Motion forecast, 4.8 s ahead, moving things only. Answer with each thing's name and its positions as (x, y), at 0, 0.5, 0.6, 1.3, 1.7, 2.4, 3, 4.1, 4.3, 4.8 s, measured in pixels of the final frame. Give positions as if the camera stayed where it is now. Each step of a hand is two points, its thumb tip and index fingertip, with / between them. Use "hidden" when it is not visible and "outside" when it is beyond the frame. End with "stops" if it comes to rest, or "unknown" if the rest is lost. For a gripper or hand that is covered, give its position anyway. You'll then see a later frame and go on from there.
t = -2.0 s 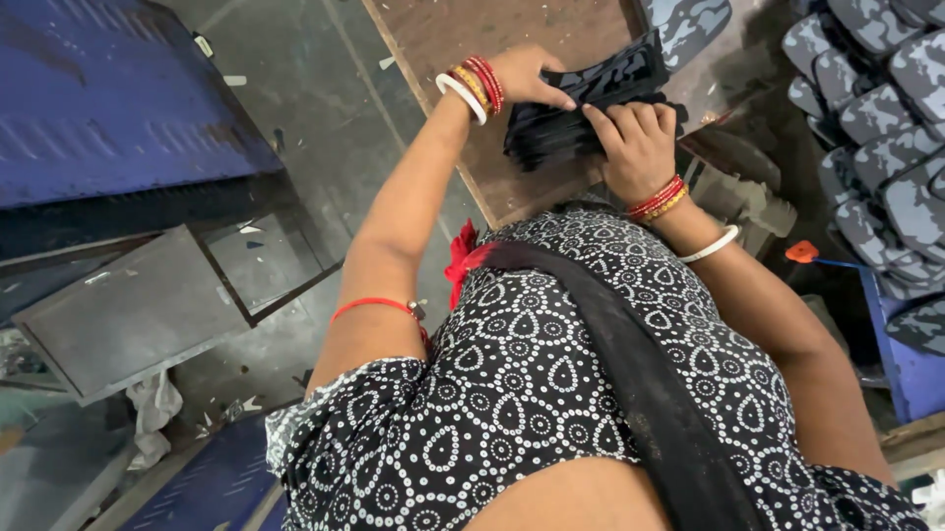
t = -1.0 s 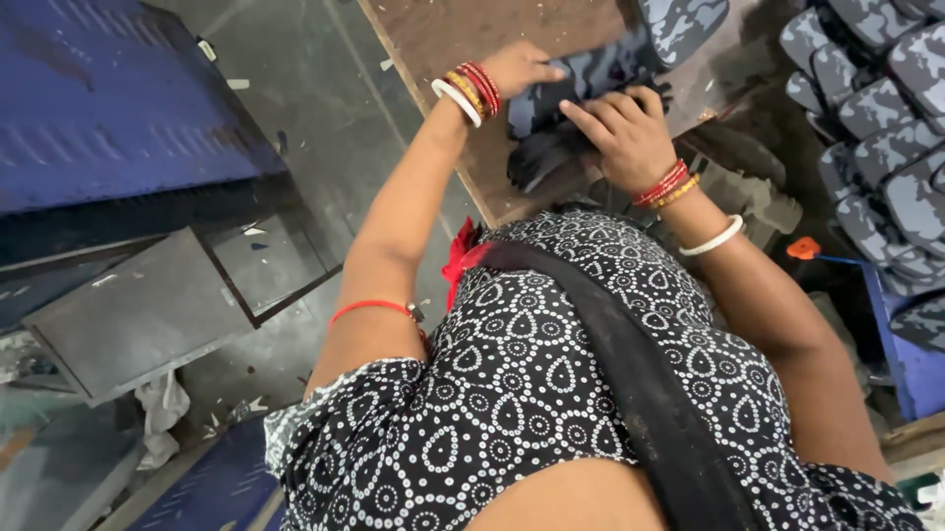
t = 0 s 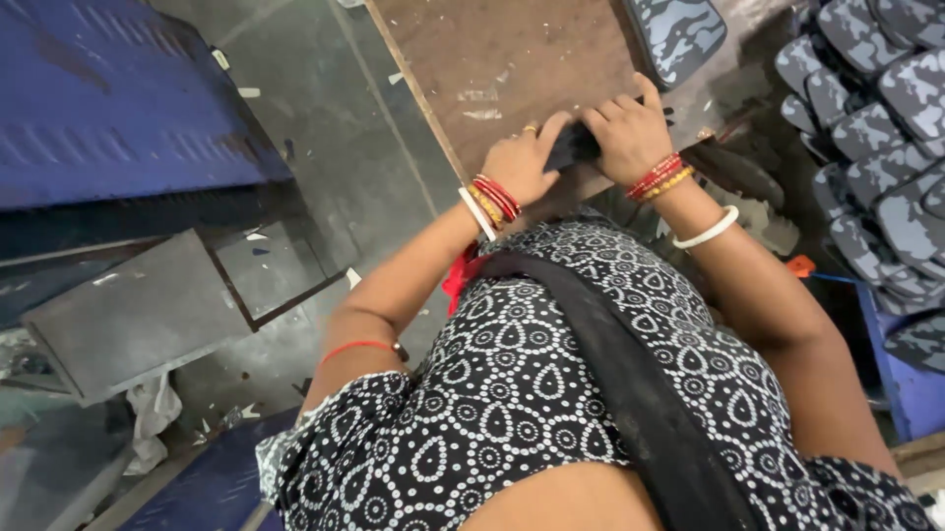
stack of camouflage fabric pieces: (579, 143) (574, 125) (565, 131) (596, 80) (638, 19) (637, 41) outside stops
left hand: (561, 180)/(562, 114) (535, 149)/(467, 87) (537, 155)/(472, 92) (551, 85)/(544, 13) outside (608, 54)/(579, 42) (693, 157)/(697, 130) (918, 99)/outside (908, 103)/outside (881, 106)/outside
right hand: (603, 138)/(588, 120) (622, 146)/(695, 55) (592, 158)/(657, 62) (629, 143)/(650, 93) (666, 60)/(670, 53) (677, 82)/(693, 67) outside outside outside outside

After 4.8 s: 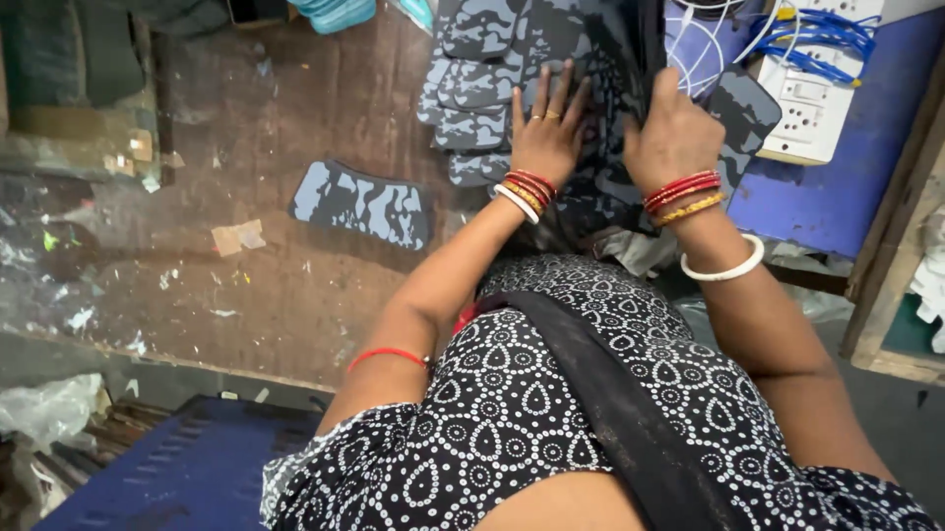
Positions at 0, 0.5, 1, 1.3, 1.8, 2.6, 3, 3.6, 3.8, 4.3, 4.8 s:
stack of camouflage fabric pieces: (638, 89) (713, 92) (701, 83) (693, 90) (633, 77) (416, 218) (444, 208) (449, 220) (457, 225) (451, 221) (470, 198)
left hand: (583, 125)/(587, 77) (587, 117)/(594, 73) (581, 112)/(587, 67) (571, 123)/(578, 83) (479, 158)/(452, 131) (430, 259)/(399, 238) (459, 227)/(437, 214) (469, 242)/(451, 230) (463, 244)/(437, 229) (428, 242)/(445, 219) (435, 234)/(440, 214)
right hand: (626, 118)/(672, 85) (709, 110)/(723, 64) (706, 105)/(729, 44) (698, 110)/(717, 48) (692, 28)/outside (435, 229)/(405, 179) (442, 225)/(436, 187) (455, 233)/(420, 206) (485, 163)/(431, 128) (476, 283)/(445, 257) (468, 170)/(481, 150)

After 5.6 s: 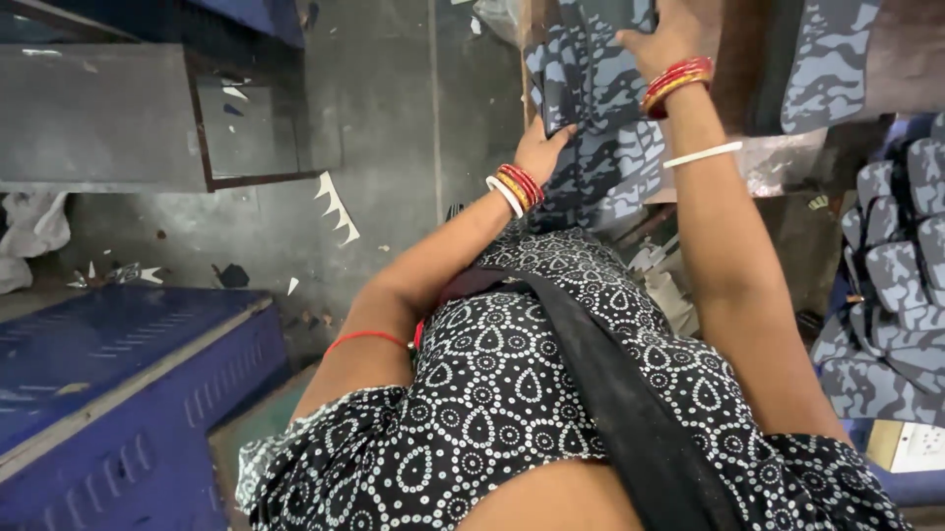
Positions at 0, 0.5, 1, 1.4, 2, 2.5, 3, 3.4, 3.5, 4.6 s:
stack of camouflage fabric pieces: (594, 106) (594, 113) (606, 109) (592, 112) (638, 106) (702, 70) (656, 83) (624, 75) (621, 88) (587, 142)
left hand: (574, 125)/(562, 109) (559, 111)/(559, 104) (540, 115)/(538, 101) (559, 119)/(552, 107) (588, 112)/(606, 99) (498, 51)/(484, 39) (525, 79)/(541, 11) (574, 58)/(618, 65) (576, 64)/(628, 72) (523, 147)/(477, 64)
right hand: (619, 37)/(652, 7) (619, 117)/(638, 82) (629, 119)/(664, 128) (626, 104)/(640, 104) (665, 112)/(644, 98) (704, 85)/(761, 44) (669, 109)/(702, 57) (624, 104)/(667, 34) (613, 106)/(648, 44) (640, 165)/(668, 122)

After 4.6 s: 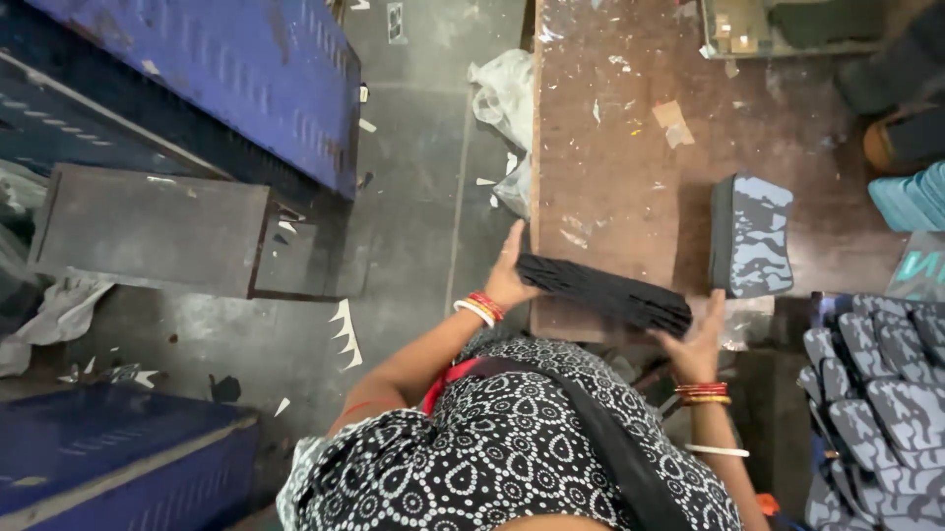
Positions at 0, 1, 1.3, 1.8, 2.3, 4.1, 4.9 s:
stack of camouflage fabric pieces: (605, 294) (622, 278) (618, 273) (606, 279) (614, 275) (765, 266) (628, 220)
left hand: (554, 285)/(531, 219) (577, 291)/(574, 239) (579, 288)/(574, 236) (581, 289)/(573, 238) (563, 247)/(559, 245) unknown
right hand: (645, 324)/(670, 293) (638, 317)/(698, 270) (650, 298)/(666, 273) (612, 237)/(621, 237) (675, 299)/(674, 288) (762, 309)/(772, 304) (663, 293)/(672, 286)

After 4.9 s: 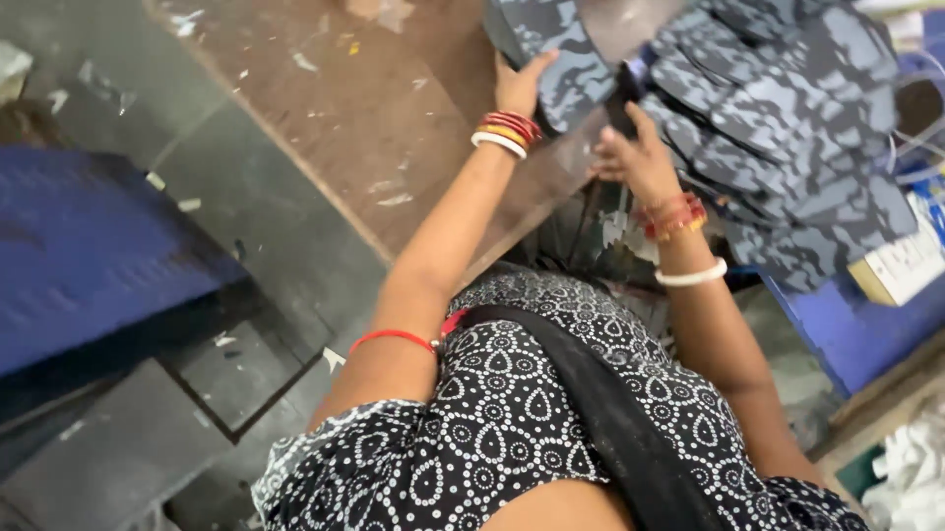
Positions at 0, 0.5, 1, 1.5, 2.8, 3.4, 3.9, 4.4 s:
stack of camouflage fabric pieces: (554, 52) (554, 42) (550, 31) stops
stack of camouflage fabric pieces: hidden hidden hidden (814, 146) (897, 196) (785, 115) (885, 166) (826, 130)
left hand: (553, 48)/(518, 28) (554, 32)/(481, 14) (627, 157)/(611, 116) (731, 95)/(739, 67) (734, 44)/(724, 38) unknown
right hand: (611, 135)/(621, 118) (840, 245)/(844, 232) (871, 244)/(916, 219) (854, 160)/(875, 155) (941, 199)/outside (794, 114)/(797, 115) (886, 177)/outside (809, 180)/(822, 142)

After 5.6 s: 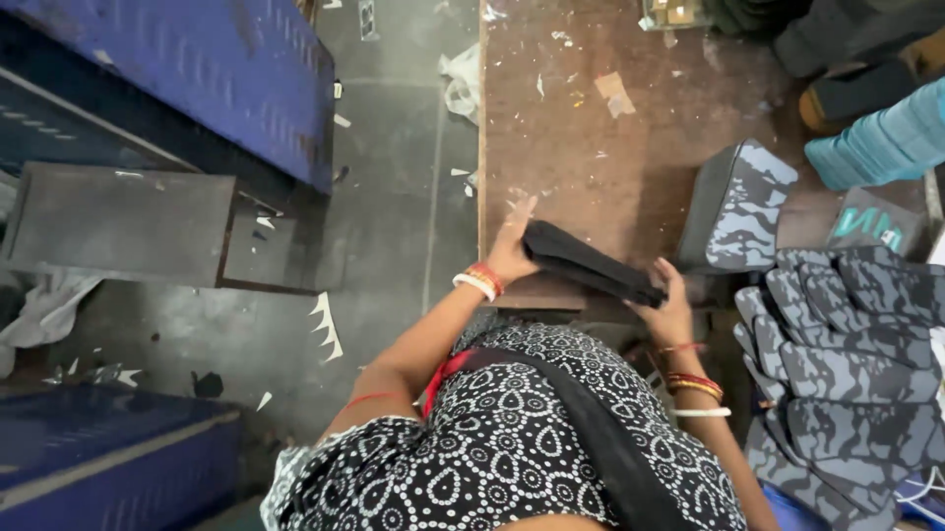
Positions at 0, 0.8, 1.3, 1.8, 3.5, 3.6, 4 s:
stack of camouflage fabric pieces: (594, 264) (596, 239) (582, 234) (597, 244) (757, 237) (751, 229) (668, 201)
left hand: (552, 260)/(544, 205) (555, 242)/(551, 197) (557, 248)/(558, 216) (543, 252)/(535, 233) unknown
right hand: (630, 296)/(655, 259) (633, 268)/(657, 242) (575, 232)/(584, 210) (694, 177)/(703, 179) (752, 273)/(769, 260) (751, 265)/(762, 260) (684, 231)/(697, 227)

